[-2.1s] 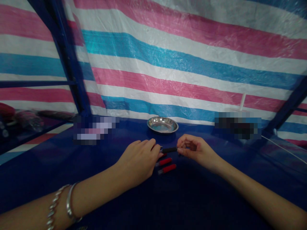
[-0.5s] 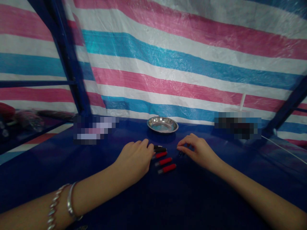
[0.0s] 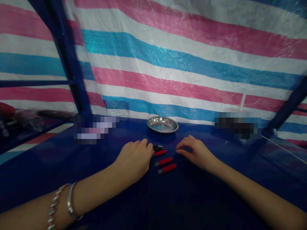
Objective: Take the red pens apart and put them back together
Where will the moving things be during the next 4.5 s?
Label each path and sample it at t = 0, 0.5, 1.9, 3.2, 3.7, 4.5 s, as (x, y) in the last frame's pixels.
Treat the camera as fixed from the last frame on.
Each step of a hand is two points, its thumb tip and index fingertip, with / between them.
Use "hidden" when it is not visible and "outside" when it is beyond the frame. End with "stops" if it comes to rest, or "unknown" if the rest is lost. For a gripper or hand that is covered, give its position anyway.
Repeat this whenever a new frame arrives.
black pen: (156, 146) (156, 146) (154, 146) (159, 145) (164, 148) (167, 149)
left hand: (152, 152)/(149, 154) (151, 154)/(148, 155) (147, 149)/(146, 148) (150, 148)/(151, 147) (156, 152)/(155, 152) (162, 153)/(156, 154)

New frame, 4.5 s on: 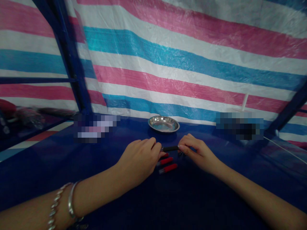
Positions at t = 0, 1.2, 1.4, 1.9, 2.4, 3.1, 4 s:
black pen: (169, 149) (169, 148) (169, 149) (168, 149) (161, 141) (152, 146) (153, 147)
left hand: (164, 152)/(157, 154) (163, 152)/(157, 155) (163, 153)/(157, 156) (164, 154)/(157, 156) (156, 146)/(151, 149) (148, 146)/(144, 146) (146, 148)/(145, 148)
right hand: (179, 147)/(181, 155) (178, 150)/(178, 145) (180, 145)/(178, 143) (178, 150)/(177, 145) (179, 150)/(177, 149) (181, 157)/(179, 159) (181, 149)/(180, 152)

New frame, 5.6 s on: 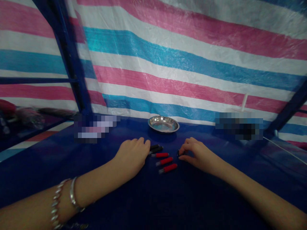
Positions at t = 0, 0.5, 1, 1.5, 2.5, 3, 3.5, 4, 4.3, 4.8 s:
red pen: (168, 168) (168, 168) (170, 169) (172, 168) (170, 150) (170, 151) (170, 151) (170, 150) stops
left hand: (146, 150)/(146, 150) (152, 151)/(152, 151) (167, 178)/(166, 168) (168, 173)/(164, 169) (164, 155)/(161, 155) (164, 155)/(160, 157) (165, 155)/(160, 156) (165, 155)/(160, 155) (165, 155)/(160, 156) (165, 152)/(160, 154)
right hand: (181, 157)/(180, 156) (181, 157)/(180, 156) (181, 156)/(180, 156) (179, 154)/(178, 154) (179, 150)/(179, 146) (178, 152)/(178, 148) (178, 147)/(178, 153) (178, 149)/(178, 155) (178, 149)/(178, 149) (178, 150)/(176, 143)

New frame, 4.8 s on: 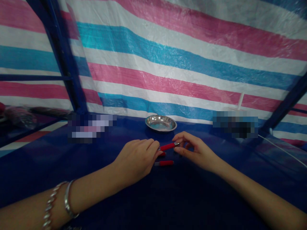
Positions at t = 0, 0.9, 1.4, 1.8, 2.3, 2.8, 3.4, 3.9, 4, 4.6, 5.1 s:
red pen: (166, 147) (159, 144) (149, 140) (147, 142) (134, 129) stops
red pen: (165, 163) (165, 163) (165, 163) (165, 163) (165, 163) (165, 163) (165, 153) stops
left hand: (161, 152)/(156, 154) (153, 147)/(150, 150) (144, 144)/(142, 146) (137, 144)/(139, 146) (136, 145)/(142, 144) (160, 168)/(159, 163) (160, 158)/(156, 157) stops
right hand: (175, 150)/(173, 143) (176, 149)/(174, 145) (178, 152)/(177, 148) (180, 153)/(178, 151) (181, 154)/(182, 151) (182, 155)/(183, 153) (177, 145)/(178, 145) (175, 149)/(176, 146) (175, 149)/(176, 146) (174, 150)/(175, 150) (173, 148)/(175, 150)

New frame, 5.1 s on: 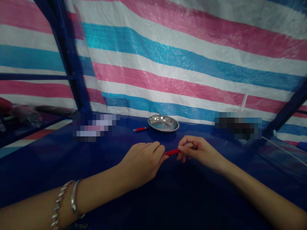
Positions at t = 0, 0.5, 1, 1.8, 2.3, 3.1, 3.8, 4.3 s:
right hand: (178, 148)/(179, 150) (178, 152)/(179, 151) (177, 151)/(177, 155) (178, 149)/(178, 154) (177, 150)/(180, 161) (177, 155)/(177, 157) (178, 152)/(179, 153) (178, 150)/(178, 152)

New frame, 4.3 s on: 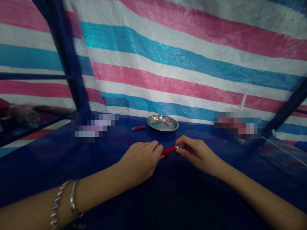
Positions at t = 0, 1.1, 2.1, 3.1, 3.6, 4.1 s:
red pen: (168, 151) (151, 142) hidden hidden hidden hidden
red pen: hidden (160, 155) (160, 155) (161, 157) (167, 151) (169, 150)
left hand: (162, 155)/(159, 156) (140, 143)/(144, 143) (152, 152)/(157, 149) (158, 162)/(157, 157) (161, 156)/(159, 155) (163, 155)/(160, 156)

